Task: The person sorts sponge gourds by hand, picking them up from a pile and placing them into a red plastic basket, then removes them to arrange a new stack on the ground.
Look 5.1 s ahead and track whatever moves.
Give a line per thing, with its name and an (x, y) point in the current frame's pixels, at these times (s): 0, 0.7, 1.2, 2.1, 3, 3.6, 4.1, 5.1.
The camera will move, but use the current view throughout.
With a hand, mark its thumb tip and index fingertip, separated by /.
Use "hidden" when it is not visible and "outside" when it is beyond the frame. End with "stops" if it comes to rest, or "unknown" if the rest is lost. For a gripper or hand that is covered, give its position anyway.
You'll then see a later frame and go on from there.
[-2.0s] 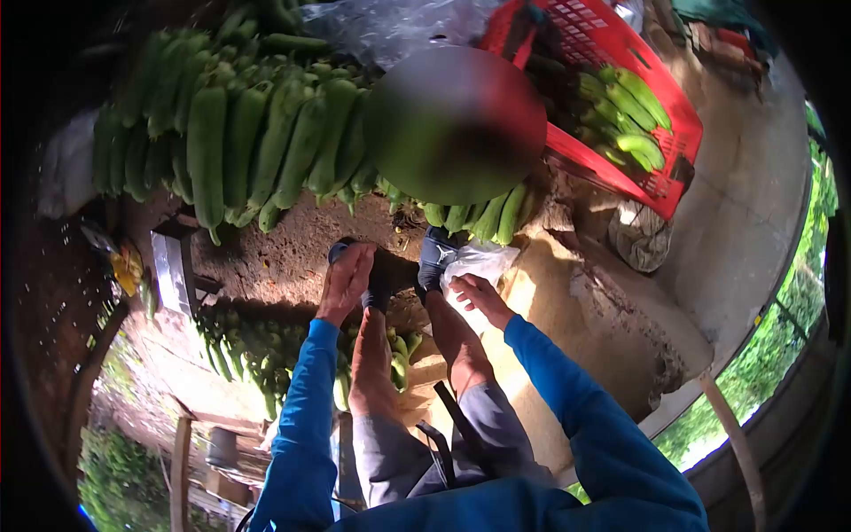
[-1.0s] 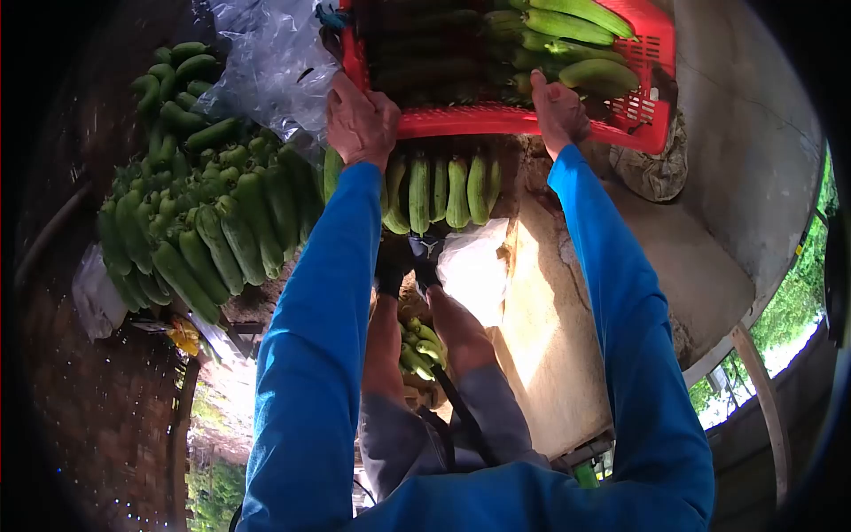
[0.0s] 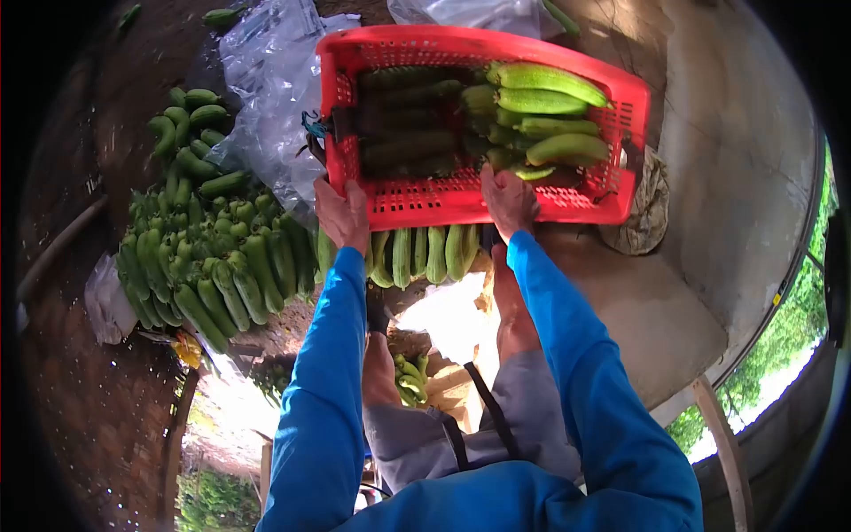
red plastic basket: (481, 126) (471, 134) (465, 124) (462, 132) (466, 141) (463, 147) (478, 139) (517, 82)
thick light green sponge gourd: hidden (400, 152) (408, 124) (399, 111) (396, 112) (395, 111) (429, 108) (341, 389)
slender light green sponge gourd: hidden hidden hidden hidden hidden hidden (356, 103) (245, 481)
left hand: (351, 183)/(332, 176) (350, 174)/(333, 175) (348, 176)/(332, 176) (346, 180)/(332, 178) (344, 181)/(329, 180) (347, 177)/(331, 174) (346, 176)/(330, 174) (325, 380)/(331, 352)
right hand: (485, 169)/(494, 192) (427, 163)/(424, 129) (431, 125)/(422, 98) (425, 112)/(441, 92) (418, 115)/(416, 119) (419, 108)/(409, 118) (428, 96)/(430, 124) (354, 425)/(363, 395)

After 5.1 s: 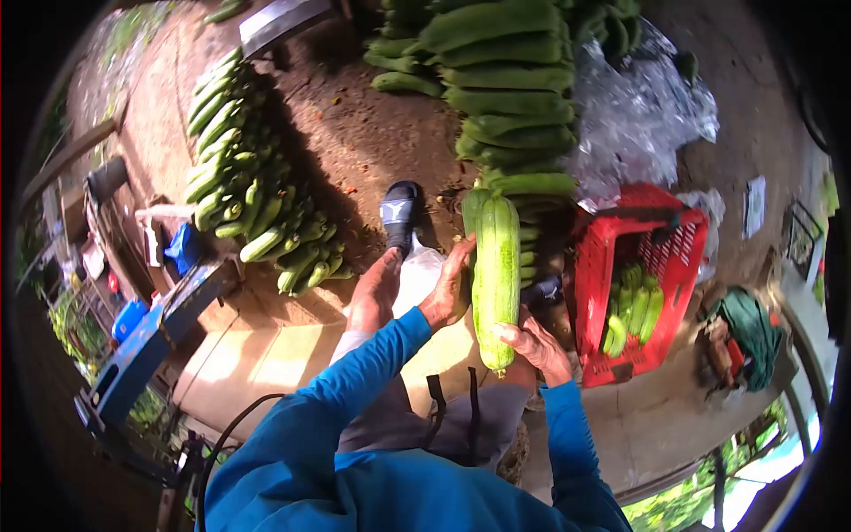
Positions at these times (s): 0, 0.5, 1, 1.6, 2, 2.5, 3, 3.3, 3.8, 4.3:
thick light green sponge gourd: (497, 279) (297, 234) (242, 247) (271, 234) (280, 225) (264, 245) (244, 261) (249, 245) (255, 235) hidden
slender light green sponge gourd: (473, 233) (172, 270) (198, 296) (222, 275) (217, 264) (217, 264) (217, 264) (217, 264) (217, 264) hidden
left hand: (465, 239)/(480, 228) (263, 252)/(289, 243) (263, 293)/(281, 281) (268, 267)/(285, 261) (282, 262)/(296, 262) (238, 245)/(255, 234) (222, 260)/(238, 253) (225, 243)/(243, 240) (242, 241)/(260, 242) (418, 214)/(413, 223)
right hand: (497, 329)/(485, 303) (290, 260)/(313, 244) (249, 266)/(265, 246) (269, 252)/(286, 241) (284, 247)/(296, 234) (292, 235)/(303, 219) (425, 241)/(442, 242) (407, 239)/(422, 243) (405, 237)/(418, 240) (452, 257)/(459, 266)

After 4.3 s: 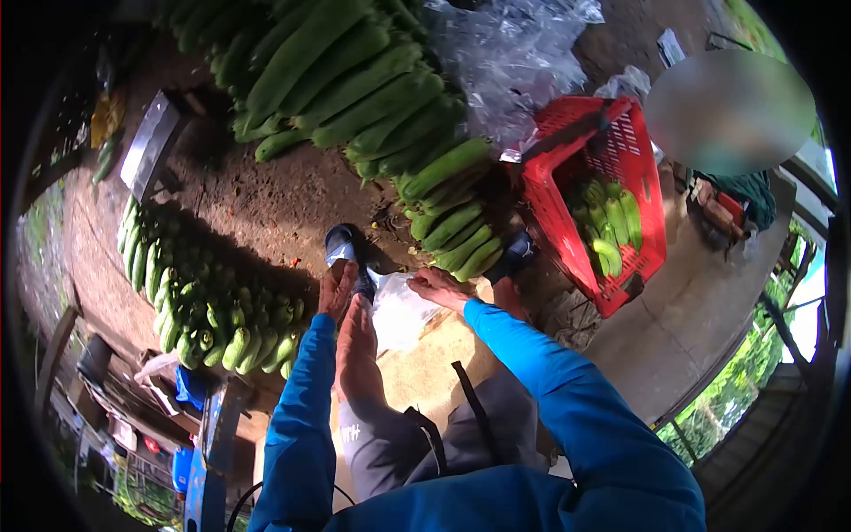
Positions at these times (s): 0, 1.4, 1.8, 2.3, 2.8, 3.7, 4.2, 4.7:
red plastic basket: (594, 199) (575, 202) (577, 201) (578, 201) (581, 200) (586, 200) (605, 199) (610, 210)
ridged green sponge gourd: hidden hidden hidden hidden hidden hidden (618, 213) (418, 281)
long green sponge gourd: hidden hidden hidden hidden hidden hidden (643, 233) (459, 297)
left hand: (352, 261)/(354, 270) (574, 204)/(568, 196) (572, 203)/(565, 196) (573, 205)/(563, 191) (575, 205)/(565, 194) (575, 206)/(566, 195) (603, 213)/(586, 202) (445, 262)/(424, 248)
right hand: (406, 281)/(418, 284) (541, 198)/(534, 190) (530, 194)/(530, 177) (520, 187)/(510, 175) (542, 183)/(530, 177) (532, 183)/(520, 175) (658, 243)/(634, 245) (477, 310)/(461, 301)

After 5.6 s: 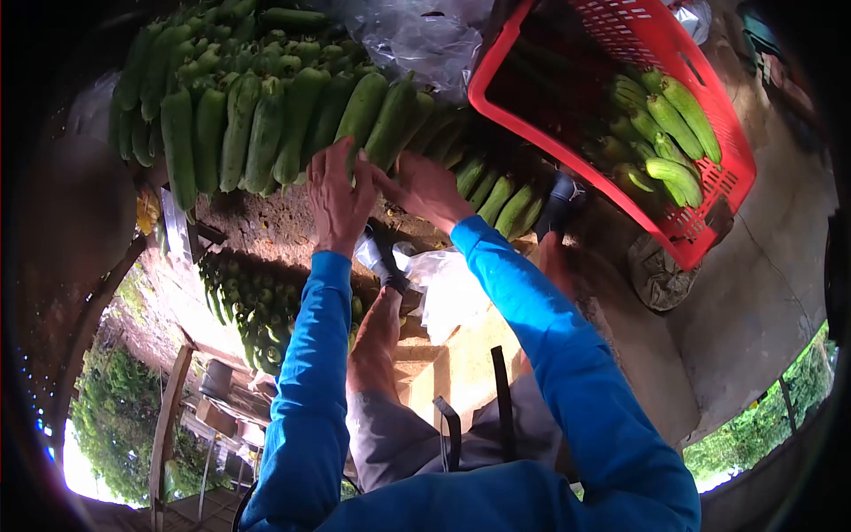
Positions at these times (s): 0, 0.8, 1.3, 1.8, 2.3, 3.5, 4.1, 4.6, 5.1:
red plastic basket: (618, 120) (605, 99) (606, 99) (629, 92) (618, 93) (618, 93) (608, 89) (596, 87) (599, 88)
ridged green sponge gourd: (359, 117) (346, 134) stops
long green sponge gourd: (392, 122) (374, 143) stops
plump green sponge gourd: hidden hidden (541, 70) (594, 108) (311, 122) hidden (407, 126) stops
bright green sponge gourd with stem: hidden hidden (584, 107) (674, 127) (407, 181) (643, 159) hidden hidden hidden
left hand: (361, 156)/(353, 136) (564, 104)/(544, 101) (561, 99)/(540, 99) (613, 103)/(582, 73) (193, 115)/(245, 97) (407, 98)/(428, 66) (554, 105)/(538, 98) (553, 107)/(534, 100) (553, 100)/(539, 95)
right hand: (378, 175)/(403, 170) (514, 63)/(530, 46) (585, 63)/(561, 69) (683, 121)/(615, 72) (403, 165)/(362, 117) (625, 153)/(607, 115) (548, 33)/(549, 6) (547, 60)/(545, 33) (552, 58)/(559, 45)

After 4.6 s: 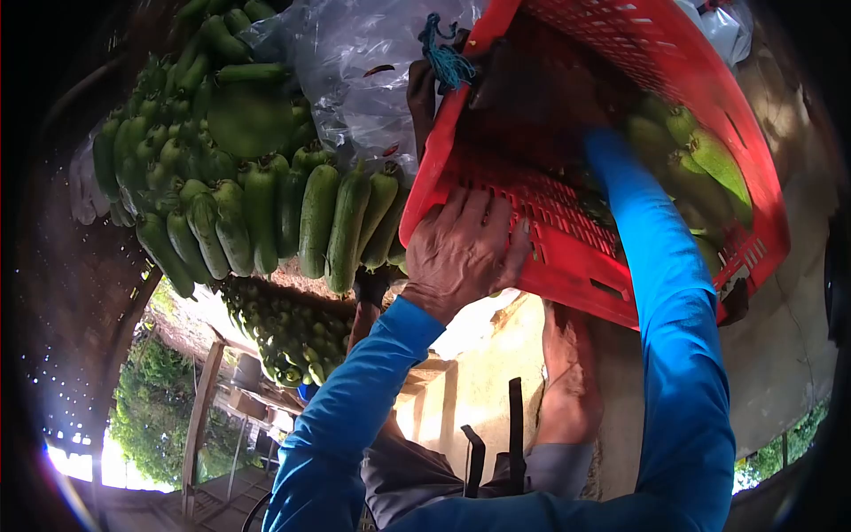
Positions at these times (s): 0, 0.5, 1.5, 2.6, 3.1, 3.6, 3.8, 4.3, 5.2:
red plastic basket: (598, 153) (602, 156) (600, 150) (629, 172) stops
bright green sponge gourd with stem: hidden hidden hidden (348, 368) (301, 254) (352, 250) (356, 244) (399, 231) (345, 250)
thick green sponge gourd: hidden hidden hidden (316, 349) (269, 254) (302, 237) (301, 241) stops
left hand: (518, 223)/(494, 212) (516, 217)/(496, 213) (510, 224)/(490, 210) (313, 364)/(318, 315) (268, 281)/(242, 254) (311, 280)/(288, 262) (305, 277)/(284, 260) (366, 318)/(362, 303) (270, 281)/(253, 265)
right hand: (544, 94)/(543, 56) (552, 90)/(562, 68) (529, 124)/(536, 103) (307, 354)/(321, 319) (284, 282)/(309, 268) (341, 268)/(345, 247) (344, 257)/(355, 235) (374, 252)/(404, 235) (290, 314)/(303, 292)

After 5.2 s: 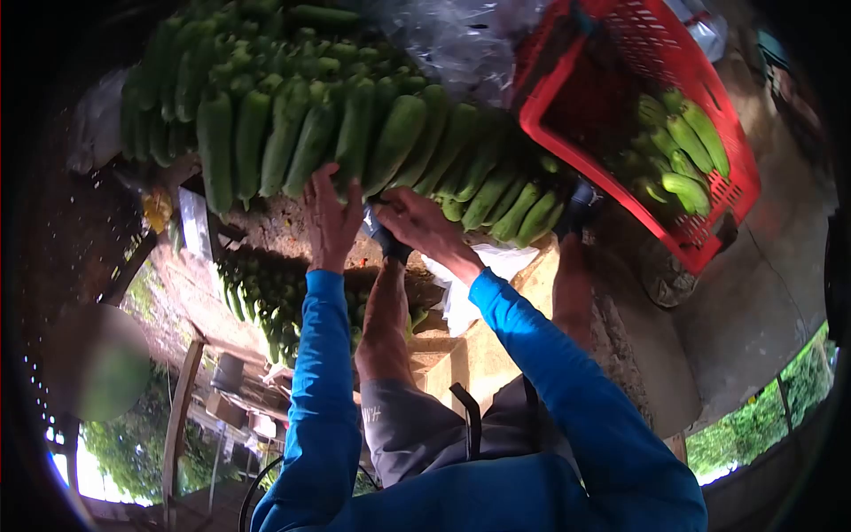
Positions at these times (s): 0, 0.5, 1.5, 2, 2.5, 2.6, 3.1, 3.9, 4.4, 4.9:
long ridged light green sponge gourd: hidden (715, 198) (733, 189) (749, 264) (759, 280) (763, 283) (503, 322) (319, 373) (347, 396) (329, 384)
tapered light green sponge gourd: hidden (697, 143) (697, 143) (700, 152) (710, 179) (706, 188) (460, 280) (323, 365) (382, 385) (370, 363)
left hand: (353, 179)/(334, 162) (602, 182)/(609, 171) (709, 192)/(710, 172) (688, 153)/(690, 124) (710, 181)/(690, 187) (702, 191)/(685, 204) (438, 335)/(442, 283) (327, 374)/(336, 363) (383, 390)/(389, 376) (364, 361)/(376, 345)
right hand: (376, 212)/(383, 198) (670, 209)/(663, 199) (726, 168)/(719, 160) (726, 256)/(706, 248) (735, 270)/(712, 254) (738, 272)/(713, 254) (496, 325)/(484, 304) (327, 361)/(348, 348) (366, 400)/(368, 375) (357, 368)/(342, 359)

